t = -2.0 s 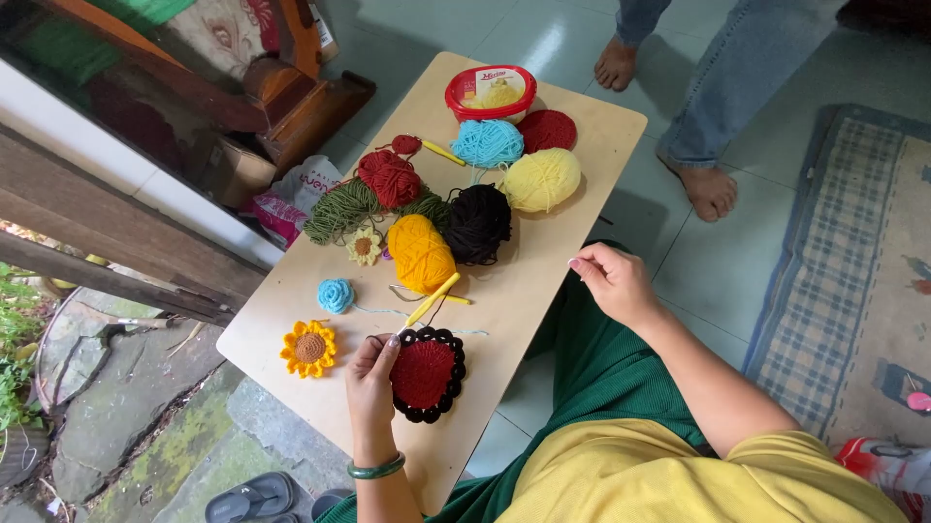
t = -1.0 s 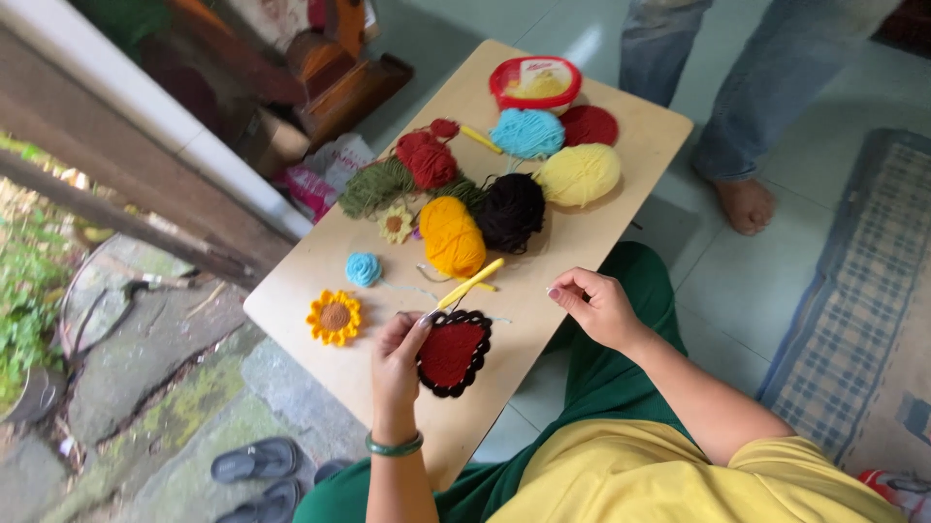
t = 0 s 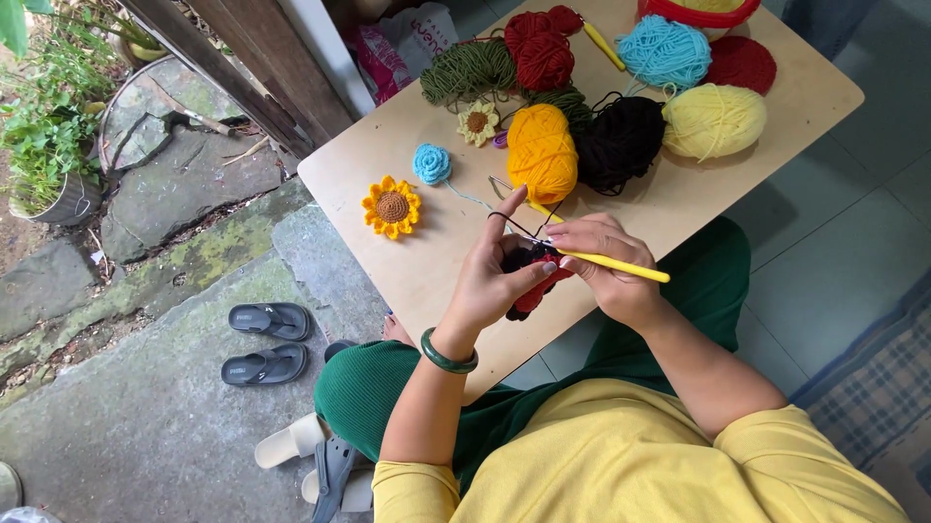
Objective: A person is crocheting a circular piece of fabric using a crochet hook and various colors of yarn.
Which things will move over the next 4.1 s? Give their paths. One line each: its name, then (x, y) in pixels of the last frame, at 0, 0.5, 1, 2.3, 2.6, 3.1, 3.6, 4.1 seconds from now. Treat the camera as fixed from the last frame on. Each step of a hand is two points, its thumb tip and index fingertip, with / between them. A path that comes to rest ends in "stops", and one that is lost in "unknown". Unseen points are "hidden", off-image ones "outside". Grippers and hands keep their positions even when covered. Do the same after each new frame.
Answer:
red crochet piece with black edging: (535, 280) (531, 281) (518, 260) (543, 342) (554, 325) (534, 302) (534, 290) (539, 306)
yellow crochet hook: (608, 261) (588, 226) (571, 206) (582, 255) (601, 241) (609, 300) (610, 297) (613, 265)
left hand: (551, 272)/(522, 192) (512, 272)/(486, 207) (482, 265)/(450, 201) (500, 271)/(511, 255) (512, 284)/(529, 293) (542, 292)/(537, 250) (540, 282)/(529, 245) (545, 278)/(532, 240)
right hand: (556, 257)/(549, 242) (548, 234)/(541, 219) (533, 214)/(528, 200) (544, 288)/(540, 279) (563, 266)/(558, 264) (558, 300)/(563, 286) (558, 286)/(555, 274) (576, 271)/(567, 267)

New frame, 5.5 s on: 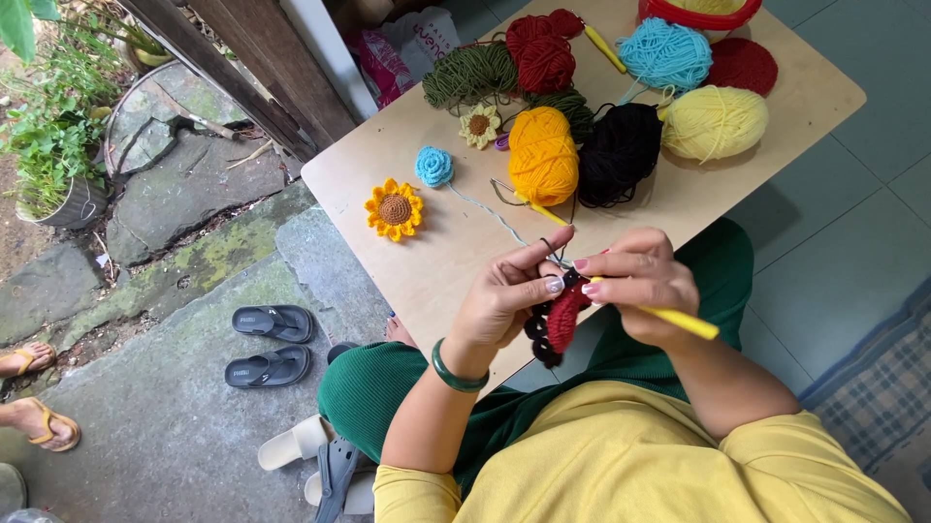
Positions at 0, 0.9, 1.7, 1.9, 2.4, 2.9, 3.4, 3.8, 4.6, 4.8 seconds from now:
red crochet piece with black edging: (559, 314) (550, 293) (564, 294) (558, 299) (558, 305) (565, 308) stops
yellow crochet hook: (649, 307) (637, 317) (663, 278) (669, 271) (680, 297) (683, 306) (693, 285) (687, 281) (684, 292) (686, 275)
left hand: (567, 290)/(566, 235) (573, 284)/(569, 244) (560, 282)/(552, 236) (558, 285)/(554, 243) (561, 300)/(561, 255) (565, 308)/(569, 256) (567, 310)/(577, 265) (565, 306)/(577, 257) (562, 304)/(571, 248) (562, 303)/(576, 268)
right hand: (593, 283)/(582, 297) (584, 304)/(575, 307) (622, 279)/(613, 282) (628, 277)/(620, 282) (625, 300)/(619, 306) (622, 308)/(616, 314) (641, 300)/(628, 304) (635, 287)/(628, 296) (626, 291)/(622, 302) (638, 282)/(626, 289)

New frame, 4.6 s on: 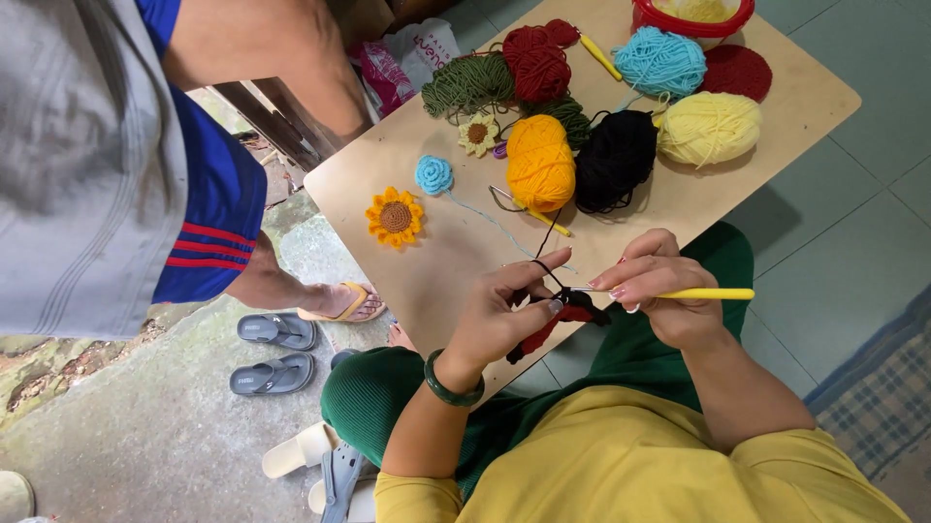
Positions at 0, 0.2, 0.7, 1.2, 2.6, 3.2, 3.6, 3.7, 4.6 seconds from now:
red crochet piece with black edging: (559, 315) (559, 316) (564, 291) (543, 300) (545, 324) (550, 314) (551, 313) (548, 317) (558, 324)
yellow crochet hook: (678, 293) (681, 277) (645, 270) (626, 259) (667, 281) (654, 268) (650, 269) (646, 280) (660, 302)
left hand: (558, 307)/(566, 251) (558, 306)/(571, 272) (568, 293)/(561, 245) (558, 292)/(539, 229) (559, 318)/(558, 247) (558, 306)/(554, 241) (564, 310)/(560, 246) (565, 308)/(558, 246) (567, 298)/(548, 237)
right hand: (622, 294)/(618, 304) (633, 285)/(621, 292) (608, 279)/(599, 279) (608, 265)/(601, 265) (613, 294)/(611, 305) (615, 278)/(609, 284) (616, 280)/(611, 283) (612, 287)/(602, 287) (614, 304)/(605, 304)

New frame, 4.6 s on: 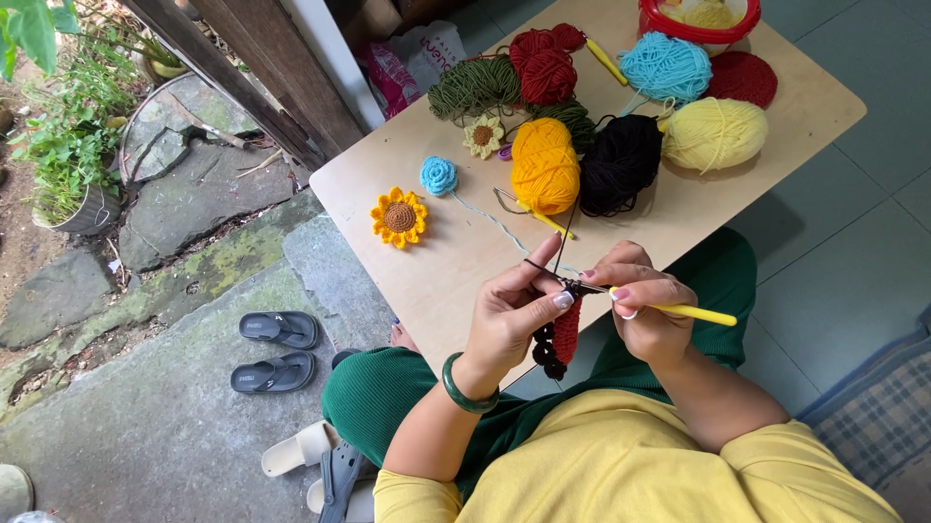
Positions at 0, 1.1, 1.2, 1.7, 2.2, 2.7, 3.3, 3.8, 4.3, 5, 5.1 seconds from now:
red crochet piece with black edging: (561, 327) (555, 279) (557, 278) (549, 323) (567, 319) (571, 292) (565, 290) (547, 286) (555, 336) (548, 344) (547, 344)
yellow crochet hook: (665, 307) (647, 300) (644, 316) (657, 259) (637, 323) (658, 251) (653, 253) (614, 323) (650, 288) (668, 279) (669, 278)
left hand: (572, 301)/(553, 240) (569, 289)/(563, 251) (577, 295)/(570, 256) (565, 316)/(572, 274) (577, 297)/(566, 245) (574, 298)/(576, 260) (559, 317)/(552, 229) (566, 286)/(564, 263) (570, 298)/(545, 232) (569, 310)/(555, 244) (569, 311)/(556, 244)
right hand: (618, 308)/(609, 308) (593, 281)/(582, 286) (601, 287)/(593, 294) (626, 280)/(611, 286) (589, 302)/(589, 307) (634, 267)/(621, 270) (634, 259)/(621, 258) (575, 295)/(564, 301) (615, 292)/(606, 292) (631, 288)/(623, 292) (631, 290)/(624, 294)

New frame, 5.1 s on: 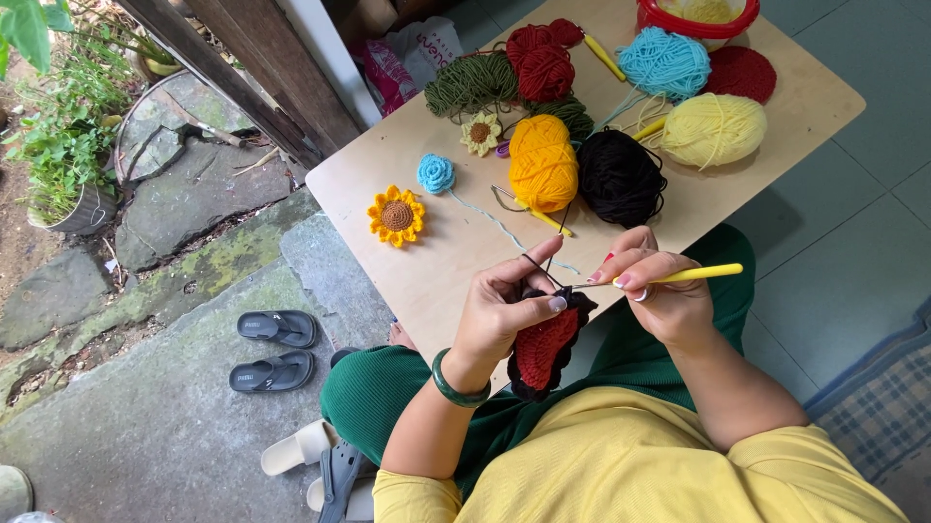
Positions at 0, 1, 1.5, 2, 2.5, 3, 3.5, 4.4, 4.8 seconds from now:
red crochet piece with black edging: (545, 343) (542, 342) (568, 338) (555, 343) (549, 331) (557, 345) (543, 324) (567, 294) (564, 295)
yellow crochet hook: (668, 276) (678, 271) (628, 341) (674, 292) (651, 301) (672, 276) (656, 298) (670, 255) (631, 343)
left hand: (567, 309)/(554, 242) (570, 312)/(562, 244) (589, 307)/(572, 241) (563, 312)/(556, 249) (576, 305)/(566, 249) (571, 317)/(571, 266) (573, 293)/(570, 274) (572, 301)/(576, 262) (580, 293)/(570, 252)
right hand: (630, 288)/(623, 292) (641, 277)/(632, 286) (596, 307)/(588, 325) (636, 293)/(625, 300) (611, 299)/(596, 299) (636, 292)/(624, 297) (600, 296)/(593, 298) (639, 271)/(625, 277) (597, 308)/(587, 323)

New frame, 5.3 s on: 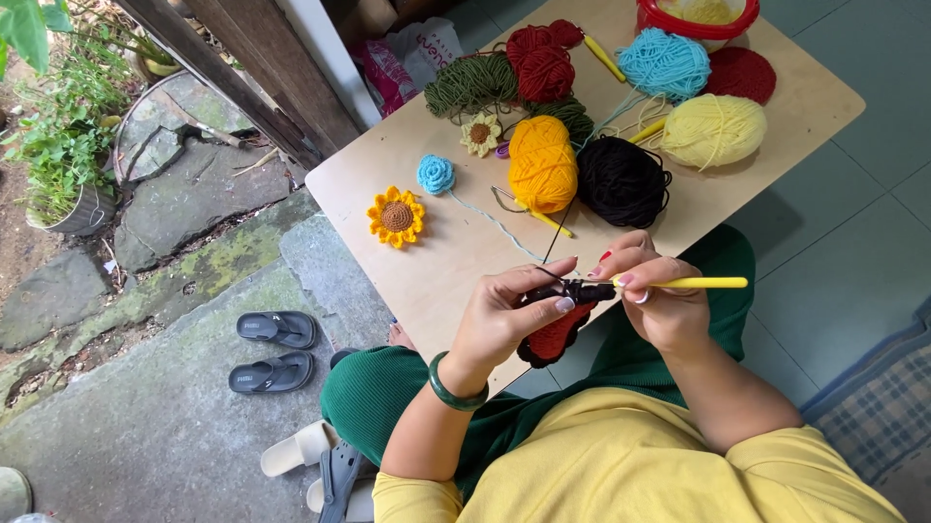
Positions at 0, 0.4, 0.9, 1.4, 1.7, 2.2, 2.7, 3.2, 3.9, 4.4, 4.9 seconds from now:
red crochet piece with black edging: (559, 323) (553, 337) (546, 340) (557, 295) (571, 314) (581, 304) (563, 342) (558, 291) (551, 336) (564, 316) (578, 291)
yellow crochet hook: (671, 283) (681, 285) (687, 276) (650, 307) (657, 323) (676, 306) (684, 268) (660, 288) (661, 263) (649, 340) (699, 282)
left hand: (577, 310)/(573, 268) (572, 320)/(576, 279) (569, 318)/(574, 283) (577, 298)/(575, 257) (590, 302)/(581, 261) (589, 302)/(576, 257) (577, 321)/(585, 280) (577, 299)/(573, 249) (566, 323)/(582, 284) (578, 301)/(574, 254) (563, 296)/(576, 270)
right hand: (632, 292)/(622, 294) (637, 297)/(633, 305) (652, 288)/(643, 295) (601, 295)/(588, 297) (614, 305)/(600, 306) (634, 312)/(620, 309) (658, 284)/(641, 287) (608, 284)/(594, 288) (635, 286)/(618, 297) (602, 308)/(596, 317) (647, 289)/(632, 301)

